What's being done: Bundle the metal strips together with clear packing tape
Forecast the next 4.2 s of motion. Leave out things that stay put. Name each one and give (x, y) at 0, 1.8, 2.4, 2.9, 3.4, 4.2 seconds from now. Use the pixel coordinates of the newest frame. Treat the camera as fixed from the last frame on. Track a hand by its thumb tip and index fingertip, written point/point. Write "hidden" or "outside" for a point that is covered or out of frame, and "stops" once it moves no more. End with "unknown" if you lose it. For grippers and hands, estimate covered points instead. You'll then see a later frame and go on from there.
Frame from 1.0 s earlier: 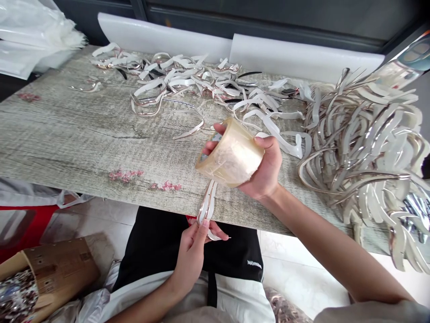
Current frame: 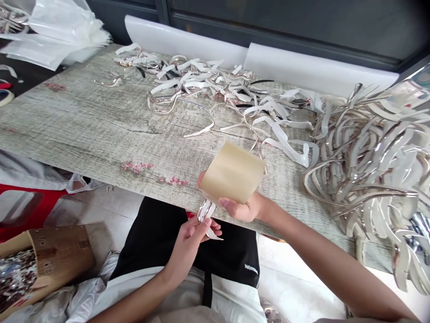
roll of clear packing tape: (232, 173) (233, 152) (229, 153) (226, 153) (227, 151) (231, 152)
bundle of curved white-silver metal strips: (206, 214) hidden outside hidden hidden hidden
right hand: (218, 202)/(217, 203) (256, 131)/(223, 133) unknown

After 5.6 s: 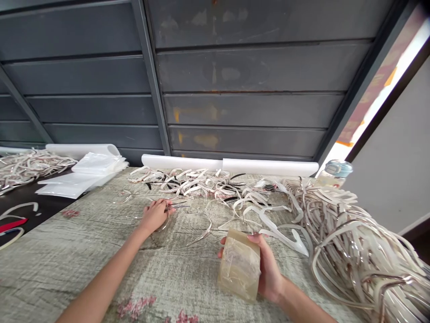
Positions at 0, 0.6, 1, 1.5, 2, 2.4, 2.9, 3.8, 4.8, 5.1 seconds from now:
short dark metal strip: (175, 205) (173, 211) (173, 213) (175, 214) (173, 214) (172, 213) (180, 206) (208, 257) stops
left hand: (171, 209)/(172, 205) (170, 214)/(170, 214) (172, 217)/(168, 217) (169, 218)/(168, 218) unknown

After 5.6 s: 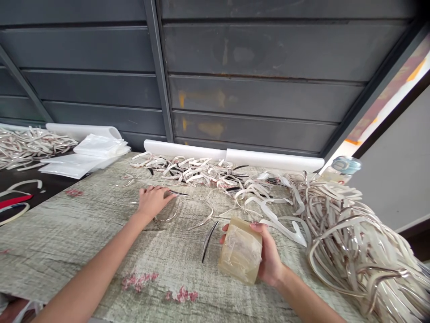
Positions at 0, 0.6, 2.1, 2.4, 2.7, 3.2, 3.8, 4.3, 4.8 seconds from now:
roll of clear packing tape: (240, 251) (241, 251) (242, 251) (241, 250) (242, 250) (253, 232) stops
short dark metal strip: (208, 240) (208, 240) (208, 240) (208, 240) (208, 240) (208, 240) (210, 239) (214, 270) (213, 270)
short dark metal strip: (176, 193) (171, 195) (172, 193) (171, 191) (168, 185) (212, 229) (205, 236) (206, 262) (206, 259)
left hand: (175, 195)/(170, 194) (176, 194)/(166, 191) (177, 196)/(167, 185) (176, 193)/(167, 182) (168, 179)/(162, 171) (219, 217)/(218, 207) (219, 227)/(217, 220) (227, 254)/(227, 245) (227, 255)/(220, 247)
right hand: (249, 224)/(226, 229) (249, 223)/(226, 229) (249, 222)/(226, 229) (249, 222)/(226, 229) (251, 222)/(229, 229) (262, 213)/(240, 214) stops

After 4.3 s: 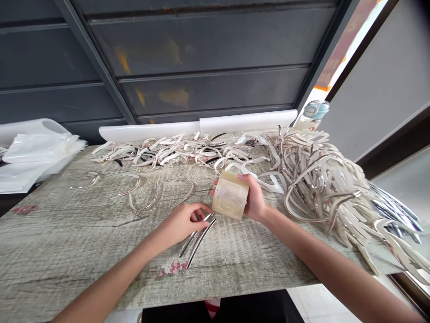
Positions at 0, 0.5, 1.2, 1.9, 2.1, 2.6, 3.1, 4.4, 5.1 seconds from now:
left hand: (210, 224)/(210, 216) (211, 224)/(204, 219) (206, 225)/(197, 223) (213, 235)/(214, 227) (210, 233)/(215, 226) (206, 232)/(215, 231) (206, 232)/(213, 231) (211, 232)/(201, 229) (201, 238)/(190, 229)

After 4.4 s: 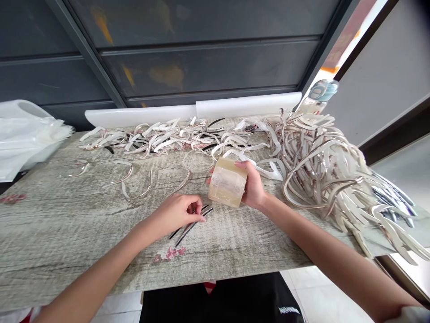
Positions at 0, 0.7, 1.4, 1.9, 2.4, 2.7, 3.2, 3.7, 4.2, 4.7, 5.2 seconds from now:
roll of clear packing tape: (227, 183) (227, 184) (227, 184) (232, 192) (208, 206) (226, 178) (211, 180) (210, 209) (208, 199) (206, 197) (203, 197)
short dark metal strip: (191, 227) (195, 225) (197, 228) (196, 231) (195, 245) stops
short dark metal strip: (186, 223) (190, 223) (191, 224) (191, 227) (190, 243) stops
left hand: (207, 220)/(197, 217) (197, 225)/(186, 216) (200, 230)/(182, 216) (200, 232)/(184, 209) (194, 225)/(186, 202) (202, 234)/(188, 200) (200, 233)/(188, 201) (191, 221)/(189, 201) (193, 223)/(191, 198) (198, 229)/(192, 197) (198, 228)/(191, 194)
right hand: (236, 162)/(215, 170) (235, 162)/(215, 169) (236, 164)/(215, 169) (223, 202)/(206, 189) (193, 234)/(194, 229) (222, 181)/(205, 171) (211, 182)/(193, 189) (195, 245)/(198, 235) (196, 237)/(192, 227) (197, 230)/(193, 221) (199, 228)/(195, 219)

